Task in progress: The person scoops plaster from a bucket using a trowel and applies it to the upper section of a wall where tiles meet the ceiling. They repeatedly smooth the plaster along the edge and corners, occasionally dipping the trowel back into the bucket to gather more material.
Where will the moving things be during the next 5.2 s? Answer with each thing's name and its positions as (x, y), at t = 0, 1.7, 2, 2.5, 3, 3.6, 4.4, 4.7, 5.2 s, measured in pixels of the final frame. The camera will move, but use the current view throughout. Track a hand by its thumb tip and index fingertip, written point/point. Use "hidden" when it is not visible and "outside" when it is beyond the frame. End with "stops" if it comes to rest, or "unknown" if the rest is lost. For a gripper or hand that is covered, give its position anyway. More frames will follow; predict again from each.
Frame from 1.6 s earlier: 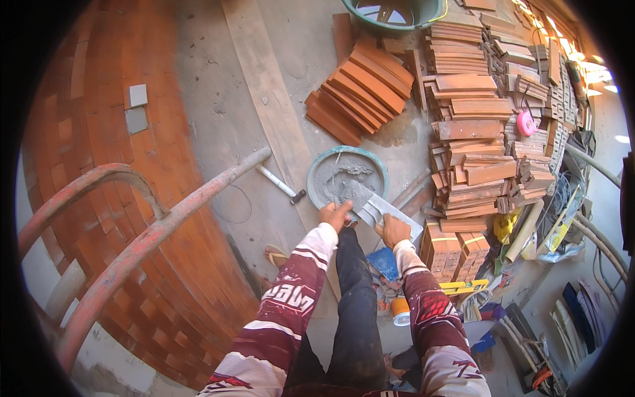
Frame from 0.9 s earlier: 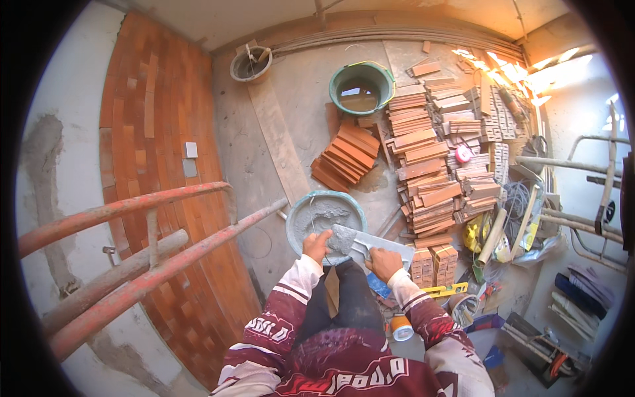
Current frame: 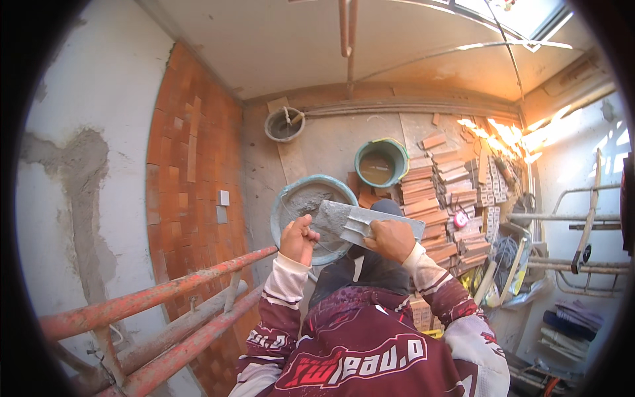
teal plaster bucket: (315, 218) (215, 209) (218, 229) (232, 223) (244, 228) (257, 237) (257, 234) (255, 234) (247, 228)
rectangular plastering trowel: (369, 225) (237, 165) (201, 189) (161, 266) (164, 300) (148, 310) (142, 294) (138, 279) (134, 264)
left hand: (307, 217)/(302, 224) (210, 213)/(216, 216) (218, 229)/(221, 232) (230, 225)/(233, 225) (244, 221)/(245, 221) (255, 222)/(256, 222) (259, 222)/(260, 222) (261, 222)/(262, 223) (255, 220)/(257, 221)
right hand: (369, 239)/(378, 235) (238, 158)/(247, 155) (204, 182)/(215, 176) (158, 271)/(164, 273) (157, 310)/(159, 313) (136, 322)/(137, 323) (127, 302)/(130, 304) (122, 289)/(126, 292) (117, 271)/(121, 275)

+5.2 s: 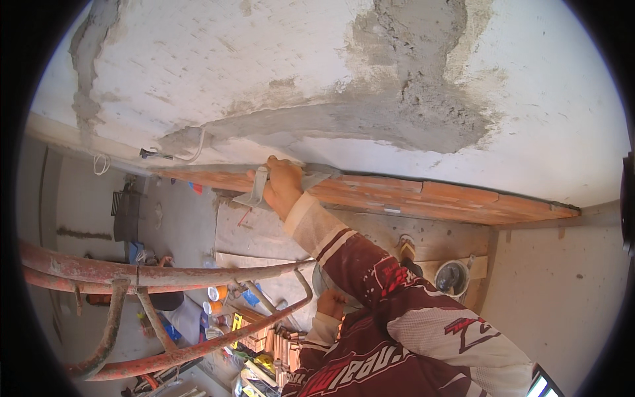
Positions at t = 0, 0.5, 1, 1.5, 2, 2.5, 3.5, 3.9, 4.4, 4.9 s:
teal plaster bucket: (331, 282) (335, 278) (338, 276) (330, 284) (330, 291) (332, 293) (338, 291) (342, 286) (349, 277) (350, 273)
rectangular plastering trowel: (282, 189) (295, 186) (302, 188) (273, 186) (253, 181) (241, 184) (260, 206) (279, 207) (317, 206) (363, 201)
left hand: (336, 291)/(333, 295) (338, 289)/(336, 292) (338, 286)/(335, 288) (338, 293)/(338, 295) (340, 300)/(340, 303) (340, 304)/(339, 307) (344, 307)/(339, 307) (346, 309)/(341, 306) (345, 300)/(343, 301) (348, 299)/(346, 299)
right hand: (270, 158)/(270, 157) (285, 156)/(282, 156) (290, 158)/(286, 158) (262, 158)/(261, 158) (236, 158)/(236, 158) (232, 159)/(230, 157) (250, 202)/(253, 207) (275, 204)/(276, 209) (330, 194)/(327, 197) (383, 186)/(378, 192)

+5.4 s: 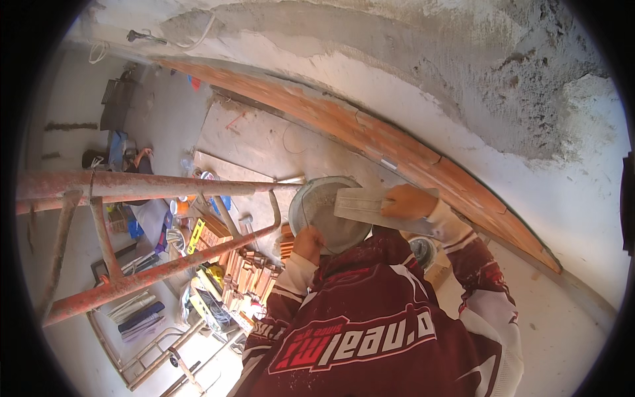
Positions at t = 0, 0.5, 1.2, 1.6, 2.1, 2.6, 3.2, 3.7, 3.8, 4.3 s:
teal plaster bucket: (330, 214) (337, 214) (341, 210) (333, 210) (321, 209) (309, 212) (321, 207) (329, 203) stops
rectangular plastering trowel: (382, 208) (379, 216) (376, 211) (370, 199) (285, 130) (259, 107) (238, 94) (238, 92) (236, 93) (245, 94)
left hand: (322, 238)/(319, 240) (325, 230)/(323, 234) (323, 225)/(318, 230) (319, 222)/(318, 226) (310, 222)/(311, 225) (299, 219)/(298, 223) (303, 222)/(301, 226) (310, 221)/(309, 225) stops
right hand: (387, 208)/(390, 206) (367, 222)/(370, 215) (385, 221)/(387, 212) (385, 209)/(390, 202) (290, 125)/(292, 133) (256, 90)/(254, 90) (238, 68)/(233, 74) (232, 63)/(231, 67) (233, 61)/(231, 64) (241, 60)/(242, 64)

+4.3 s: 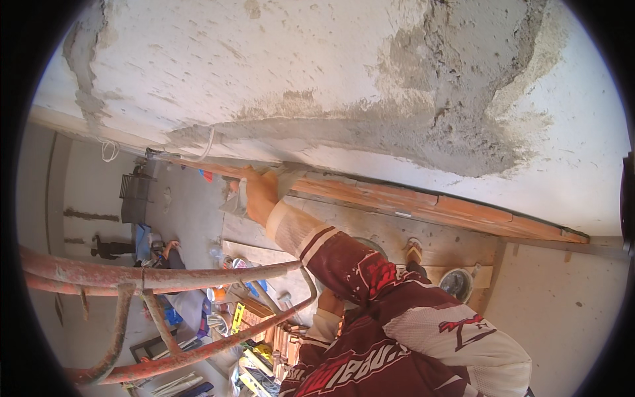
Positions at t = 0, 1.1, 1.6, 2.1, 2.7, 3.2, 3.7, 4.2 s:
rectangular plastering trowel: (258, 194) (302, 202) (307, 208) (380, 246) (385, 264) (386, 261) (378, 258) (296, 219)
right hand: (247, 166)/(248, 168) (290, 169)/(292, 177) (292, 180)/(294, 186) (391, 258)/(387, 253) (381, 270)/(387, 262) (397, 271)/(400, 262) (390, 260)/(393, 257) (294, 216)/(295, 222)

